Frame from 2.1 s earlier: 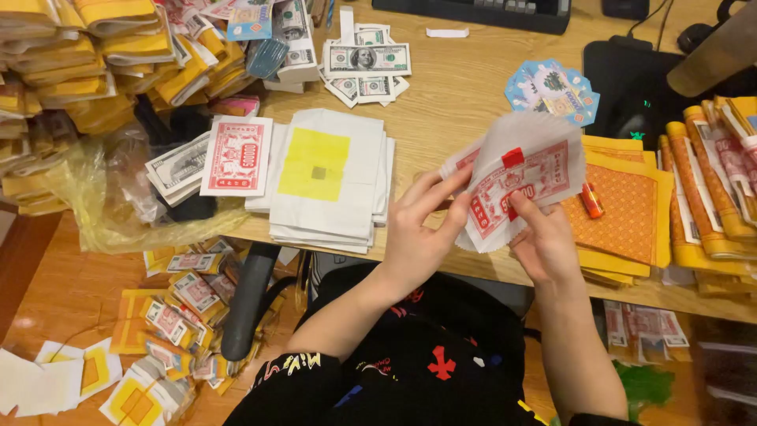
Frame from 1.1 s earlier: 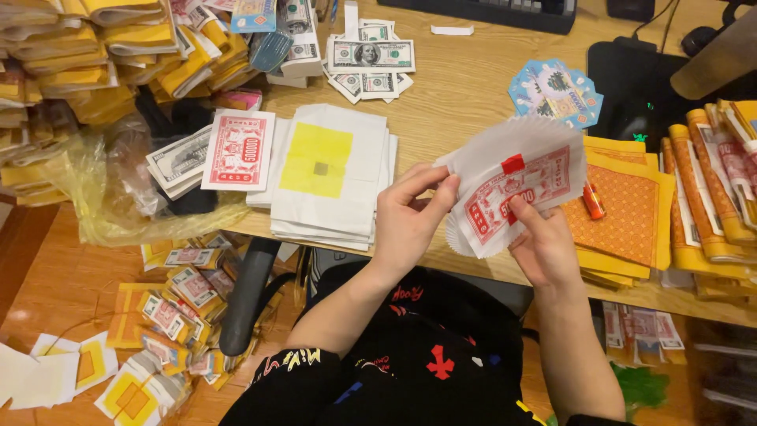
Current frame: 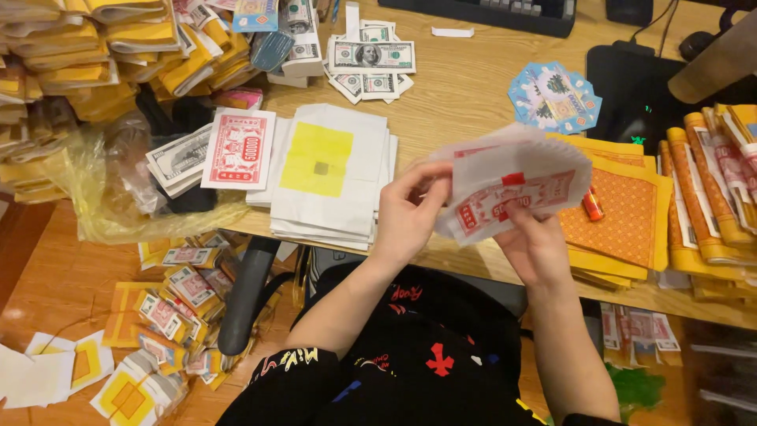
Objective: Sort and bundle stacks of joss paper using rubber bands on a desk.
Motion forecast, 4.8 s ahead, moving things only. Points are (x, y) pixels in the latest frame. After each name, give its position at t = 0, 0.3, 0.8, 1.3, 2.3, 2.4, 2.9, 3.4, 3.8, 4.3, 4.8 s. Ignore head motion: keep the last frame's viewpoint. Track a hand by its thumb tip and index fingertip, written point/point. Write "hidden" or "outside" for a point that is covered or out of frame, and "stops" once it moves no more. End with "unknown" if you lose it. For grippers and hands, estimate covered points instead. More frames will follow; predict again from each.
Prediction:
fanned stack of red joss notes: (512, 186) (512, 214) (480, 223) (454, 205) stops
thin stack of red joss notes: hidden hidden (580, 168) (500, 192) (474, 80) stops
left hand: (449, 182)/(454, 169) (476, 212)/(476, 194) (454, 221)/(454, 217) (453, 211)/(449, 155) (449, 231)/(449, 220) (445, 231)/(448, 225) (445, 232)/(448, 225) (445, 231)/(450, 223) (445, 232)/(449, 224) (444, 233)/(449, 224) (472, 186)/(472, 172)
right hand: (509, 200)/(512, 178) (531, 218)/(518, 187) (588, 168)/(602, 145) (500, 203)/(505, 189) (500, 90)/(510, 65) (477, 124)/(466, 114) (504, 182)/(488, 177) (495, 182)/(478, 172) (485, 181)/(479, 172) (477, 189)/(479, 180) (481, 202)/(470, 146)

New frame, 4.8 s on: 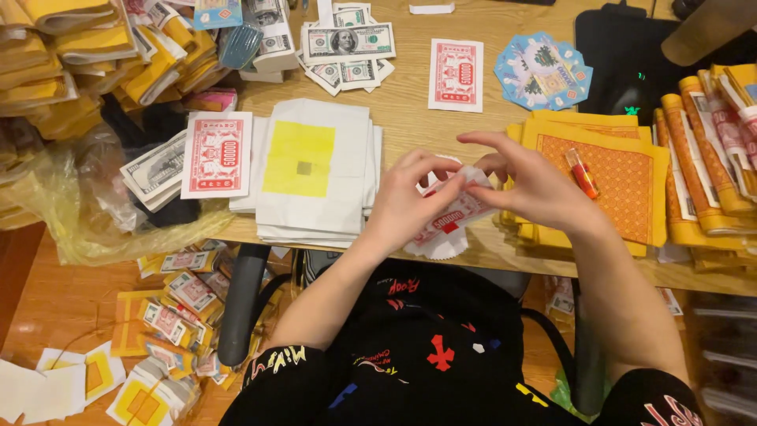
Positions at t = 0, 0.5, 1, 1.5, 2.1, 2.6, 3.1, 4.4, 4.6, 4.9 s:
thin stack of red joss notes with loose red band: (455, 204) (451, 210) (448, 226) (451, 224) (432, 178) (403, 154) (476, 63) (446, 75) stops
left hand: (462, 181)/(461, 166) (460, 188)/(461, 175) (457, 193)/(462, 183) (453, 189)/(462, 185) (398, 168)/(403, 157) (388, 170)/(386, 155) (449, 215)/(453, 207) (449, 221)/(452, 215) stops
right hand: (473, 196)/(457, 139) (475, 196)/(461, 142) (477, 202)/(464, 150) (477, 205)/(465, 152) (452, 183)/(480, 120) (438, 184)/(444, 159) (506, 54)/(525, 49) (475, 157)/(448, 148) (472, 160)/(445, 153) (451, 165)/(444, 155)

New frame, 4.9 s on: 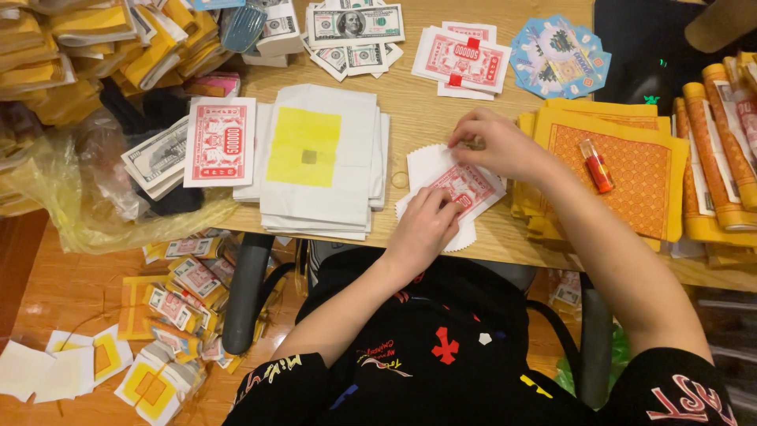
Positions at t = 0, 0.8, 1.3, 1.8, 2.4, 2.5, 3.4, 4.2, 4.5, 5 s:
fanned stack of red joss notes: (455, 192) (455, 192) (455, 192) (455, 192) (455, 192) (455, 192) (442, 194) (455, 190) (475, 168) (521, 198)
thin stack of red joss notes: hidden (466, 185) (430, 172) (331, 139) (442, 35) (482, 20) (458, 67) stops
left hand: (453, 215)/(459, 210) (473, 166)/(471, 160) (418, 166)/(422, 153) (304, 153)/(295, 128) (314, 146)/(310, 127) (328, 149)/(323, 129) (448, 229)/(450, 225) (446, 193)/(435, 189) (459, 177)/(447, 179) (468, 169)/(467, 159)
right hand: (458, 157)/(451, 146) (477, 179)/(451, 121) (447, 150)/(418, 86) (349, 141)/(345, 103) (475, 37)/(472, 34) (509, 33)/(509, 37) (432, 162)/(430, 147) (464, 174)/(457, 147) (471, 166)/(475, 155) (506, 187)/(510, 179)

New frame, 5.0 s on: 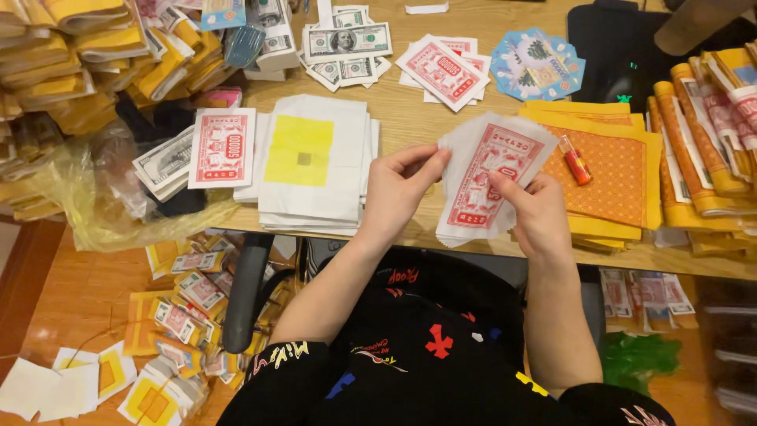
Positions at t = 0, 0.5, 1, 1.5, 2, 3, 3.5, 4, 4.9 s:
fanned stack of red joss notes: (494, 178) (487, 179) (480, 184) (478, 200) (460, 194) (438, 190) (438, 190) (437, 186) (430, 167)
thin stack of red joss notes: hidden hidden hidden (477, 157) (536, 143) (470, 122) (434, 71) stops
left hand: (447, 156)/(446, 149) (437, 155)/(432, 143) (440, 153)/(438, 146) (453, 195)/(455, 179) (443, 196)/(440, 185) (418, 171)/(403, 138) (439, 217)/(431, 213) (434, 214)/(434, 211) (403, 167)/(399, 168)
right hand: (485, 175)/(490, 167) (481, 175)/(484, 168) (473, 180)/(475, 168) (513, 180)/(503, 165) (529, 137)/(556, 114) (500, 117)/(506, 108) (481, 39)/(501, 29) (430, 156)/(429, 144) (423, 160)/(433, 161)

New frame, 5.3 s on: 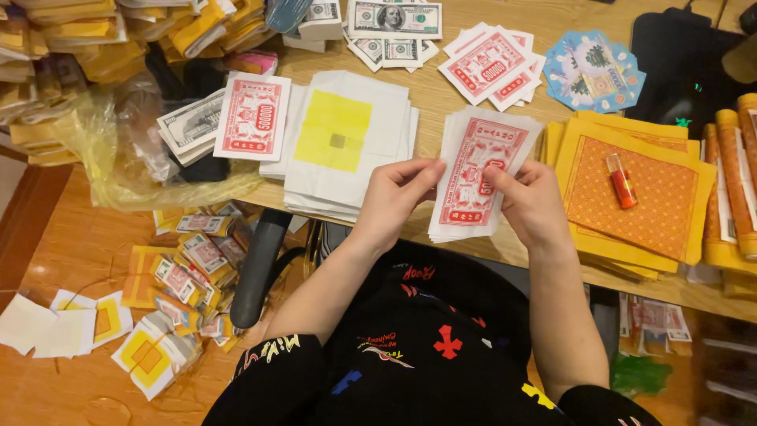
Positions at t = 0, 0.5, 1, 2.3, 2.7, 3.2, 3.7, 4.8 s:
fanned stack of red joss notes: (483, 175) (488, 179) (510, 177) (530, 187) (529, 187) (508, 177) (473, 154) (482, 175)
loose red joss note: hidden hidden hidden hidden (252, 114) (212, 79) (412, 133) hidden
left hand: (445, 165)/(451, 162) (449, 173)/(458, 171) (339, 113)/(337, 111) (286, 100)/(269, 97) (256, 99)/(262, 101) (197, 90)/(189, 102) (393, 126)/(391, 122) (452, 186)/(441, 145)
right hand: (482, 166)/(482, 159) (482, 169)/(477, 163) (510, 174)/(515, 164) (534, 188)/(533, 181) (534, 188)/(532, 175) (513, 178)/(512, 166) (473, 154)/(484, 144) (495, 181)/(495, 175)

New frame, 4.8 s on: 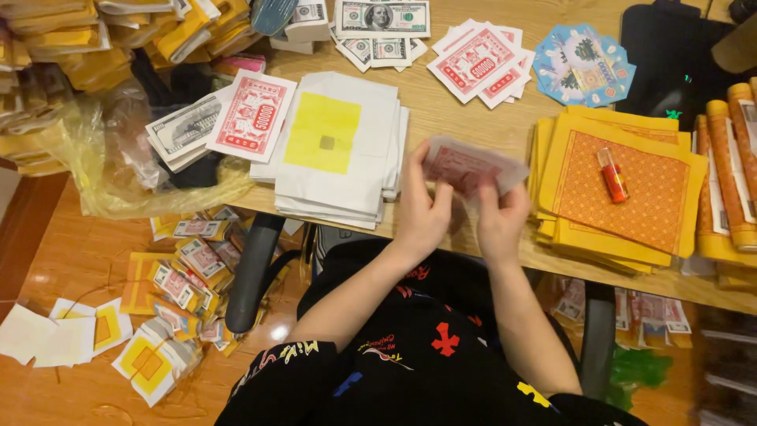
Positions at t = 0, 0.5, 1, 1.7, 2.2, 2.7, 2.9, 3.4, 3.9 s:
fanned stack of red joss notes: (471, 172) (454, 171) (505, 50) (482, 68) stops
thick banded stack of red joss notes: (252, 115) (252, 115) (252, 115) (261, 108) (299, 133) (488, 190) (474, 182) (448, 169) (461, 181)
red lighter: (612, 175) (612, 175) (612, 175) (612, 175) (612, 166) (556, 159) (521, 164) (503, 163) (473, 200)
left hand: (441, 184)/(428, 143) (430, 167)/(426, 157) (313, 118)/(309, 96) (255, 115)/(231, 103) (300, 113)/(312, 102) (465, 175)/(511, 176) (451, 154)/(501, 152) (442, 131)/(496, 125) (468, 139)/(521, 144)
right hand: (484, 178)/(484, 172) (466, 185)/(474, 170) (519, 62)/(522, 55) (519, 64)/(512, 52) (607, 171)/(613, 164) (571, 151)/(565, 125) (535, 163)/(536, 135) (506, 187)/(516, 155) (483, 201)/(472, 188)

